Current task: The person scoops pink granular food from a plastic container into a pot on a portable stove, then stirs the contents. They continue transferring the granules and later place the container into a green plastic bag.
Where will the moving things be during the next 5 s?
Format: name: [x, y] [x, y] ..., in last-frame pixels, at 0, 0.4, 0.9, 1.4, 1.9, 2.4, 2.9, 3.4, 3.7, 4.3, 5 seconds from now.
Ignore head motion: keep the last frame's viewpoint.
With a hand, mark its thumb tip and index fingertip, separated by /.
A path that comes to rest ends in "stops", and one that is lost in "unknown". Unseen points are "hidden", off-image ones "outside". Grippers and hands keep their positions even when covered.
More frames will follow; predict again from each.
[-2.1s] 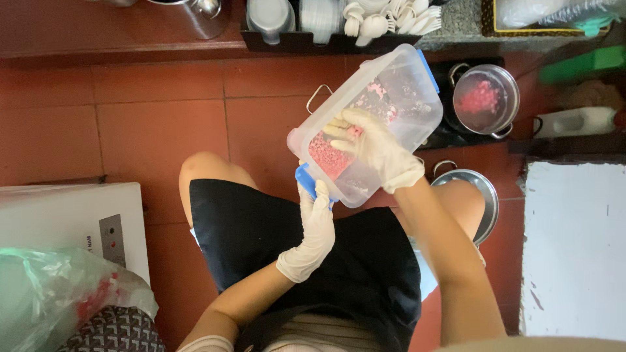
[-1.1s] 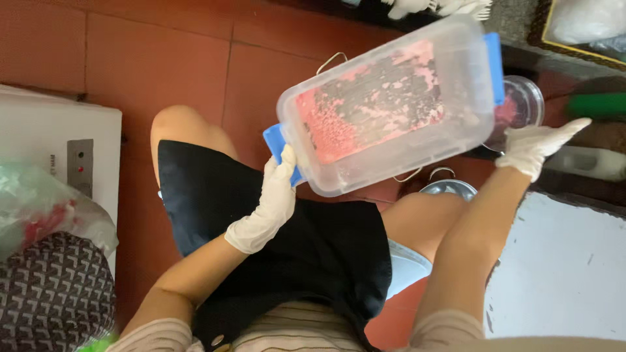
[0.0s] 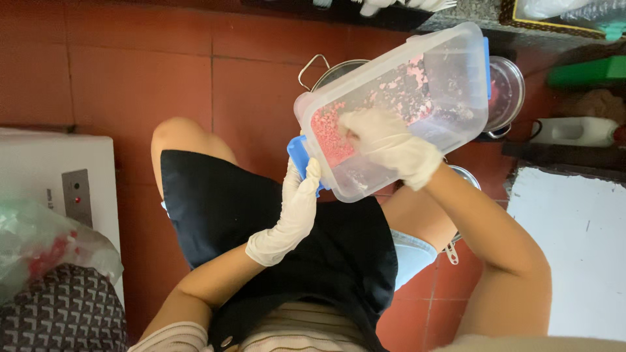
clear plastic container with blue latches: [393, 110] [396, 118] [392, 116] [391, 117] [332, 123] [222, 92] [226, 89] [261, 86] [280, 92] [277, 96] [276, 99]
metal ladle: [449, 246] [449, 246] [449, 246] [449, 246] [449, 246] [449, 246] [463, 238] [464, 252] [537, 253] [482, 142] [508, 142]
left hand: [314, 162]/[312, 141] [318, 165]/[321, 151] [318, 166]/[317, 145] [316, 165]/[316, 147] [259, 163]/[268, 162] [160, 141]/[180, 124] [169, 128]/[186, 117] [201, 129]/[212, 115] [218, 128]/[229, 116] [216, 135]/[226, 126] [215, 138]/[225, 128]
right hand: [350, 137]/[346, 133] [356, 152]/[358, 140] [351, 143]/[351, 138] [364, 139]/[362, 133] [504, 114]/[516, 101] [456, 241]/[461, 242] [444, 256]/[446, 256] [442, 248]/[441, 237] [521, 259]/[525, 261] [452, 165]/[450, 145] [488, 141]/[493, 135]

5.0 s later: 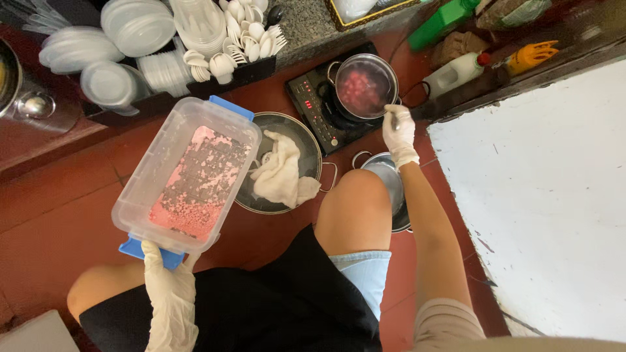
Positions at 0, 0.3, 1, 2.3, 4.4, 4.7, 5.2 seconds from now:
clear plastic container with blue latches: [188, 177] [192, 176] [189, 176] [206, 122] hidden hidden hidden
metal ladle: [382, 106] [379, 107] [371, 118] [409, 110] hidden hidden hidden
left hand: [144, 243]/[155, 227] [148, 240]/[160, 227] [147, 241]/[158, 227] [159, 212]/[181, 194] unknown
right hand: [386, 109]/[386, 103] [389, 105]/[390, 101] [376, 135]/[375, 123] [437, 135]/[437, 132] unknown

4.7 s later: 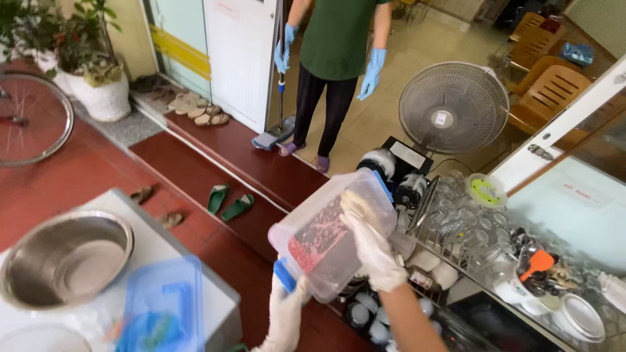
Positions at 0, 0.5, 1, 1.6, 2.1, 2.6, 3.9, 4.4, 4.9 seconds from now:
clear plastic container with blue latches: [333, 233] [349, 231] [351, 238] [364, 251] [373, 255] [386, 268] [377, 303] outside outside
left hand: [304, 282]/[292, 260] [320, 293]/[319, 286] [317, 293]/[317, 282] [322, 305]/[325, 294] [329, 319]/[317, 292] [328, 341]/[322, 315] [332, 343]/[324, 314] outside outside
right hand: [348, 212]/[347, 194] [345, 194]/[340, 185] [341, 204]/[340, 188] [356, 221]/[357, 216] [340, 288]/[345, 276] [337, 307]/[334, 299] [359, 308]/[344, 317] outside outside

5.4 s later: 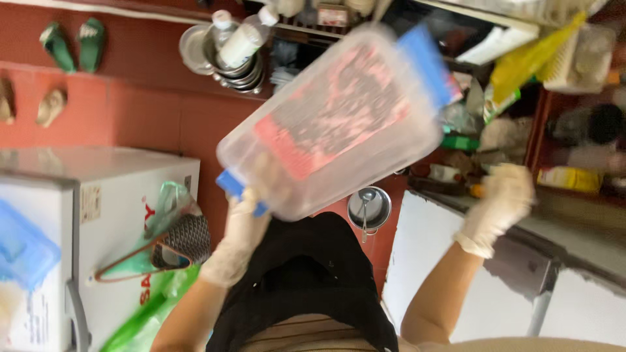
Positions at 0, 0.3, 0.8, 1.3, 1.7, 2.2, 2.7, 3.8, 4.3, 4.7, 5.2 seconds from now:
clear plastic container with blue latches: [333, 122] [353, 91] [245, 64] [136, 47] [136, 16] [149, 22] [126, 23] [162, 75] [149, 66] [134, 70] [119, 68]
left hand: [257, 186]/[265, 177] [278, 177]/[282, 173] [202, 175]/[205, 166] [116, 160]/[115, 136] [127, 128]/[132, 122] [139, 120]/[137, 107] [124, 127]/[127, 113] [143, 136]/[154, 123] [132, 133]/[141, 118] [120, 131]/[116, 108] [115, 143]/[99, 120]
right hand: [502, 167]/[502, 165] [412, 118]/[395, 99] [201, 118]/[192, 104] [108, 90]/[100, 81] [93, 75]/[89, 79] [142, 99]/[145, 102] [128, 39]/[114, 20] [158, 133]/[149, 121] [154, 119]/[152, 107] [152, 130]/[141, 121] [175, 107]/[166, 92]

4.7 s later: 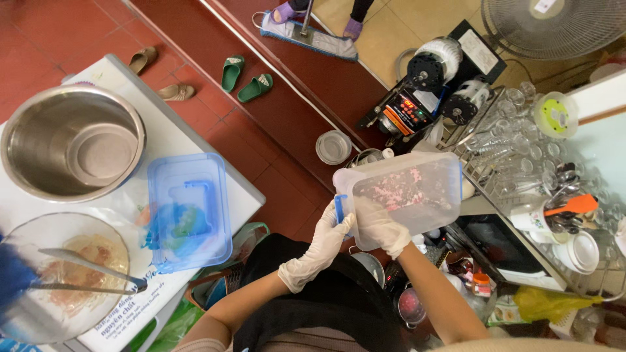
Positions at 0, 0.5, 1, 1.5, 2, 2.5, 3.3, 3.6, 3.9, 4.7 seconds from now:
clear plastic container with blue latches: [398, 198] [389, 190] [388, 191] [380, 196] [378, 196] [395, 195] [399, 177] [391, 177] stops
left hand: [351, 217]/[347, 197] [342, 222]/[331, 196] [342, 219]/[333, 192] [343, 219]/[338, 199] [341, 217]/[339, 202] [346, 228]/[338, 201] [329, 211]/[331, 203] [323, 209]/[326, 195] [323, 206]/[323, 186] [320, 213]/[323, 202]
right hand: [355, 223]/[349, 211] [367, 213]/[363, 199] [407, 174]/[405, 166] [373, 198]/[367, 195] [333, 211]/[335, 207] [399, 173]/[402, 157] [352, 174]/[344, 162] [339, 178]/[332, 175] [336, 169]/[331, 158] [331, 169]/[326, 170]

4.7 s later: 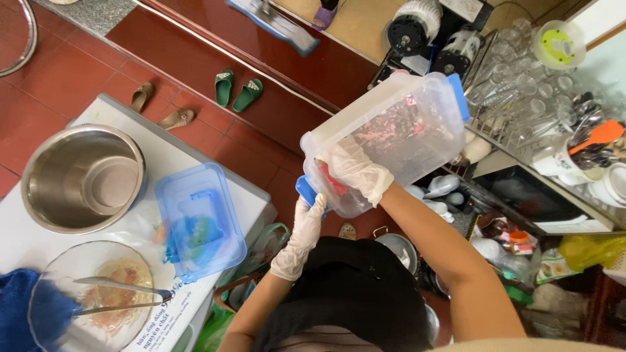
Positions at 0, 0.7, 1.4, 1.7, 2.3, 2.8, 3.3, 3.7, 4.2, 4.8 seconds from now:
clear plastic container with blue latches: [383, 142] [380, 149] [366, 171] [368, 176] [376, 170] [375, 156] [371, 140] [366, 137] [360, 133] [354, 132]
left hand: [322, 196]/[325, 186] [331, 207]/[313, 179] [323, 192]/[311, 166] [324, 191]/[313, 167] [315, 194]/[316, 169] [314, 198]/[312, 176] [311, 190]/[321, 187] [311, 192]/[312, 176] [301, 188]/[309, 172] [291, 187]/[302, 169]
right hand: [322, 149]/[318, 152] [361, 136]/[359, 134] [385, 151]/[384, 135] [385, 157]/[381, 145] [377, 178]/[370, 171] [374, 160]/[361, 146] [357, 139]/[343, 127] [360, 127]/[351, 114] [352, 117]/[343, 99] [375, 94]/[385, 84]

